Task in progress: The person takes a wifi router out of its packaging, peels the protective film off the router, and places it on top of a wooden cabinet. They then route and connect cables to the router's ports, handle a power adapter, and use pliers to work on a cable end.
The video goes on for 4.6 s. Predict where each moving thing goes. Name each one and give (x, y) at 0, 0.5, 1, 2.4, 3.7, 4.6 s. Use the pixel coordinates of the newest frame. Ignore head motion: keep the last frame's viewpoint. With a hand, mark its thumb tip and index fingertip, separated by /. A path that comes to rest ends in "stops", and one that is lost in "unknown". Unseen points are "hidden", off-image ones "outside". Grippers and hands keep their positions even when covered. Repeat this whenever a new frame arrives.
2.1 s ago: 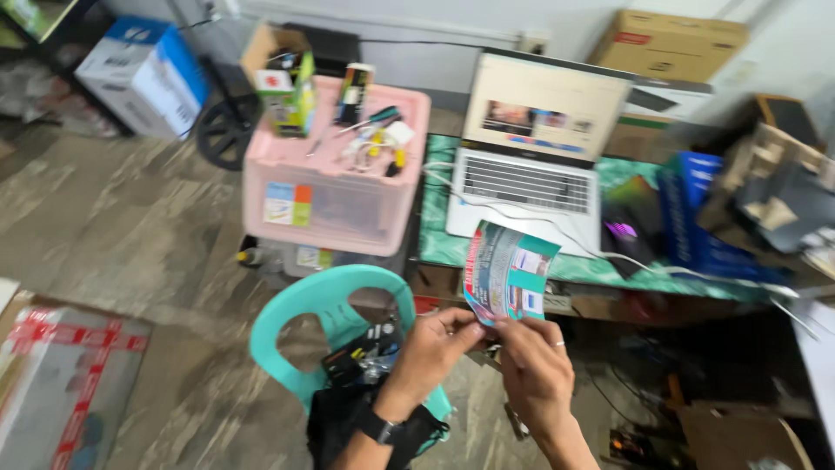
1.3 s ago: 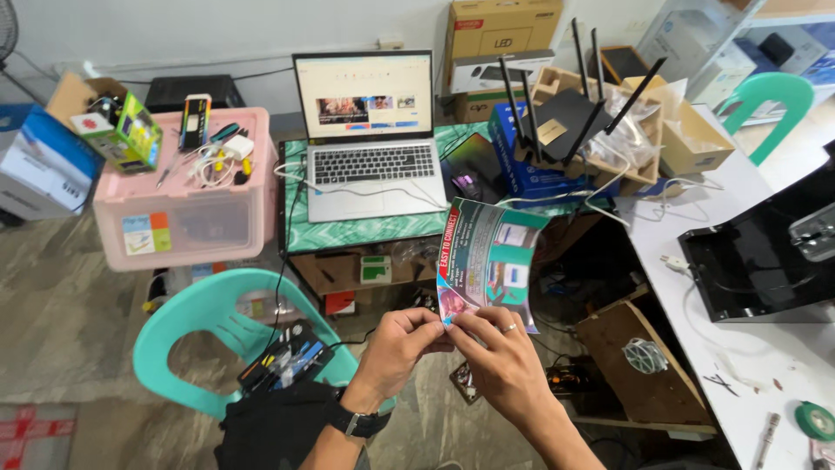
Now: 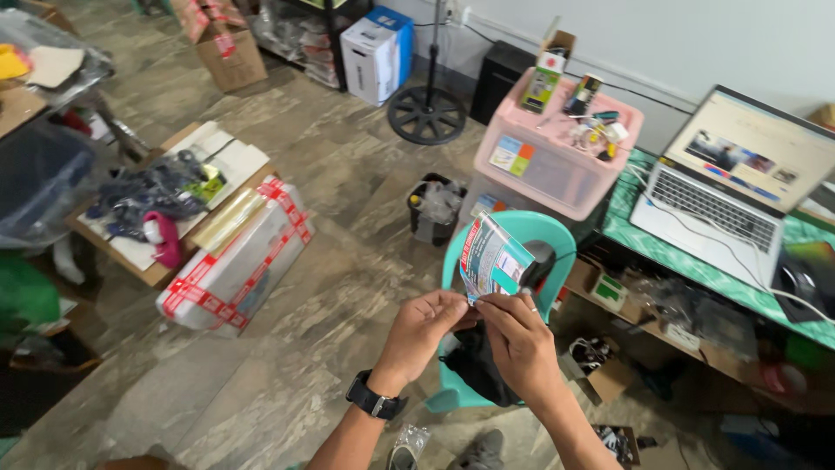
teal and red printed sticker: (491, 258) (480, 214) (477, 182) (454, 229) (514, 222) outside
white sticker backing paper: hidden hidden hidden (409, 225) (470, 194) hidden
left hand: (459, 302)/(470, 305) (441, 265)/(449, 268) (465, 218)/(468, 222) (389, 216)/(388, 223) (507, 244)/(525, 219) outside
right hand: (489, 318)/(480, 304) (462, 277)/(455, 263) (477, 221)/(478, 209) (477, 246)/(476, 249) (528, 258)/(525, 258) outside

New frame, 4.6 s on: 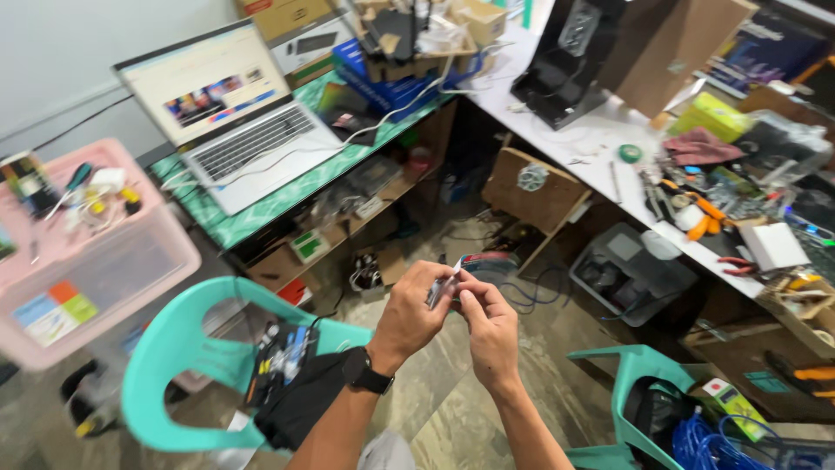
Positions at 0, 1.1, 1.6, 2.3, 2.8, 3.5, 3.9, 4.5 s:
teal and red printed sticker: (445, 283) (502, 121) (513, 68) (549, 115) (547, 111) (562, 102) stops
left hand: (451, 288)/(450, 272) (473, 80)/(477, 82) (492, 33)/(494, 34) (522, 101)/(520, 103) (525, 87)/(526, 92) (540, 72)/(540, 71) (540, 69)/(532, 67) (541, 70)/(531, 69)
right hand: (468, 291)/(457, 286) (540, 123)/(536, 125) (543, 78)/(542, 80) (579, 109)/(577, 106) (572, 107)/(573, 107) (592, 106)/(594, 110) stops

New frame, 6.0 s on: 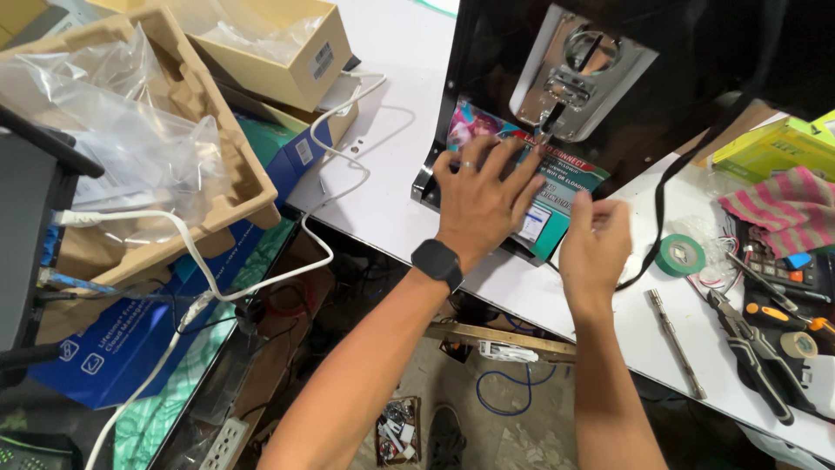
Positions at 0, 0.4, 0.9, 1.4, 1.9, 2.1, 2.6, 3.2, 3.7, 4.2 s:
teal and red printed sticker: (532, 176) (532, 166) (528, 160) (518, 175) stops
black wooden coin-slot cabinet: (607, 78) (607, 78) (607, 78) (605, 73) (611, 72) (610, 74) (609, 84) (612, 77) (621, 66) (633, 51)
black power cord with white plug: (678, 163) (670, 183) stops
left hand: (539, 179)/(536, 151) (502, 189)/(531, 154) (489, 160)/(512, 158) (464, 169)/(456, 160) (448, 149)/(435, 136) (444, 154)/(433, 141) (440, 187)/(430, 148) (445, 181)/(434, 151) (465, 167)/(435, 124) (509, 160)/(441, 115)
right hand: (583, 194)/(585, 211) (521, 270)/(521, 283) (546, 184)/(535, 163) (510, 206)/(507, 201) (574, 215)/(591, 218) (537, 225)/(585, 195) (562, 231)/(578, 216) (536, 224)/(573, 200) (579, 193)/(624, 182) (552, 181)/(663, 186)

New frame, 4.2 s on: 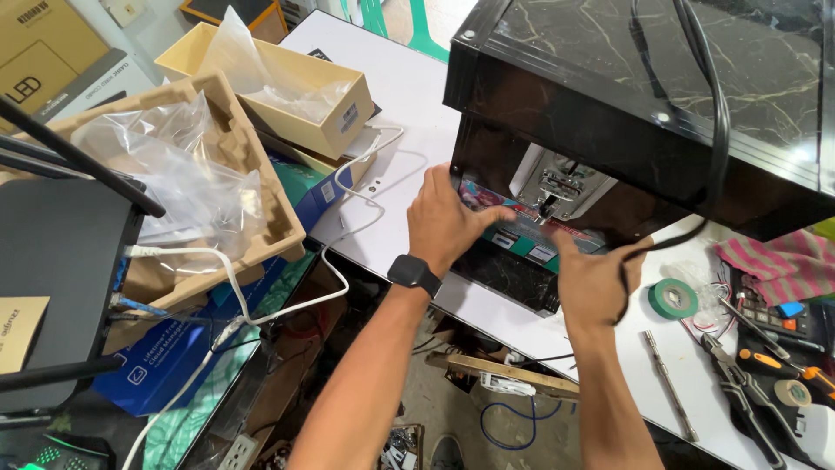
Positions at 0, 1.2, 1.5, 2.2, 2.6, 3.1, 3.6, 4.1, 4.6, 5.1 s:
black wifi router with antennas: (59, 294) (59, 294) (77, 262) (93, 256) (45, 266) (18, 264) outside outside hidden hidden
white ethernet cable: (250, 321) (250, 321) (250, 321) (250, 321) (250, 321) (289, 295) (310, 321) (263, 329) hidden hidden
network cable with blue plug: (150, 309) (150, 309) (170, 286) (171, 284) (146, 409) (146, 409) (146, 409) (146, 409) (146, 409) hidden
left hand: (513, 211)/(454, 169) (168, 372)/(188, 377) (45, 385)/(86, 364) (91, 325)/(100, 336) (43, 342)/(47, 338) (6, 353)/outside outside outside unknown
right hand: (554, 228)/(657, 237) (221, 288)/(228, 282) (184, 263)/(195, 259) (206, 259)/(220, 266) (188, 232)/(199, 241) (173, 246)/(182, 262) (261, 268)/(262, 264) (306, 255)/(298, 225) (828, 66)/(796, 28) (774, 145)/outside

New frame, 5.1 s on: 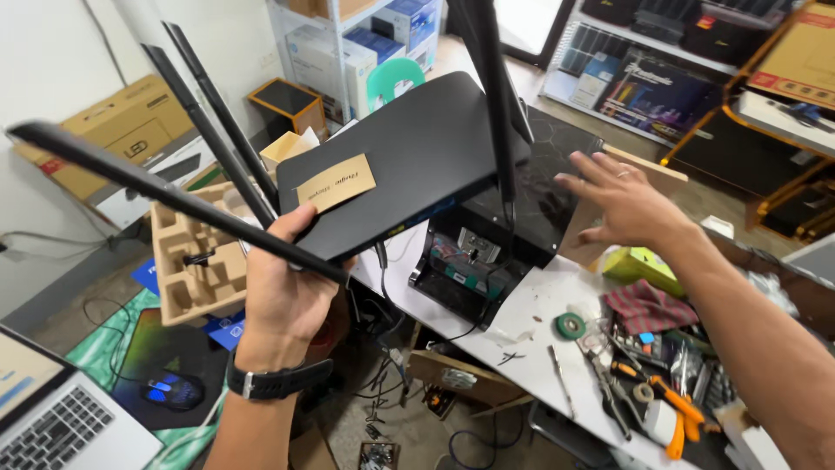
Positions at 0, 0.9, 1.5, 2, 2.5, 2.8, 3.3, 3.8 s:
black wooden coin-slot cabinet: (528, 209) (528, 195) (509, 187) (513, 190) (501, 185) (514, 191) (527, 183) (525, 182)
black wifi router with antennas: (398, 167) (437, 196) (403, 197) (415, 204) (384, 219) (365, 219) (391, 213) (383, 211)
left hand: (303, 208)/(329, 198) (365, 238)/(384, 227) (335, 247)/(353, 232) (347, 249)/(360, 233) (317, 262)/(335, 249) (295, 257)/(316, 247) (320, 253)/(339, 239) (308, 252)/(329, 241)
right hand: (578, 242)/(559, 174) (489, 225)/(502, 180) (576, 198)/(579, 152) (580, 193)/(580, 154) (567, 195)/(579, 159) (566, 216)/(592, 193) (586, 226)/(569, 170) (558, 207)/(542, 173)

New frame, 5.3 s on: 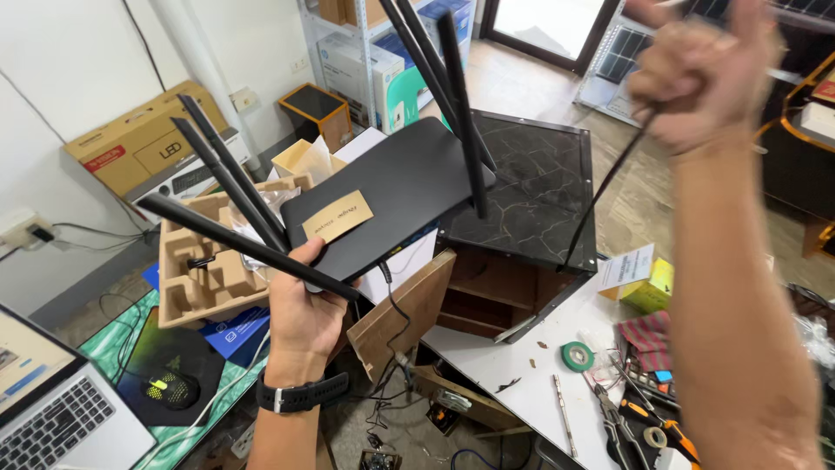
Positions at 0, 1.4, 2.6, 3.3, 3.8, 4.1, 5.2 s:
black wifi router with antennas: (385, 202) (530, 171) (541, 185) (548, 187) (548, 189) (546, 186) (537, 185)
black power cord with white plug: (620, 163) (725, 255) (611, 338) (611, 338) (611, 338) (611, 338) (594, 331)
thin black router power cable: (398, 320) (398, 320) (398, 320) (513, 225) (515, 227) (508, 263) (510, 277)
left hand: (310, 242)/(331, 236) (475, 153)/(473, 164) (468, 240)/(455, 216) (512, 204)/(475, 184) (516, 208)/(480, 188) (507, 212)/(481, 186) (543, 276)/(542, 274)
right hand: outside/(663, 17) (733, 204)/(730, 215) (558, 238)/(561, 240) (512, 223)/(520, 236) (515, 226)/(526, 242) (498, 269)/(497, 288) (589, 264)/(580, 265)

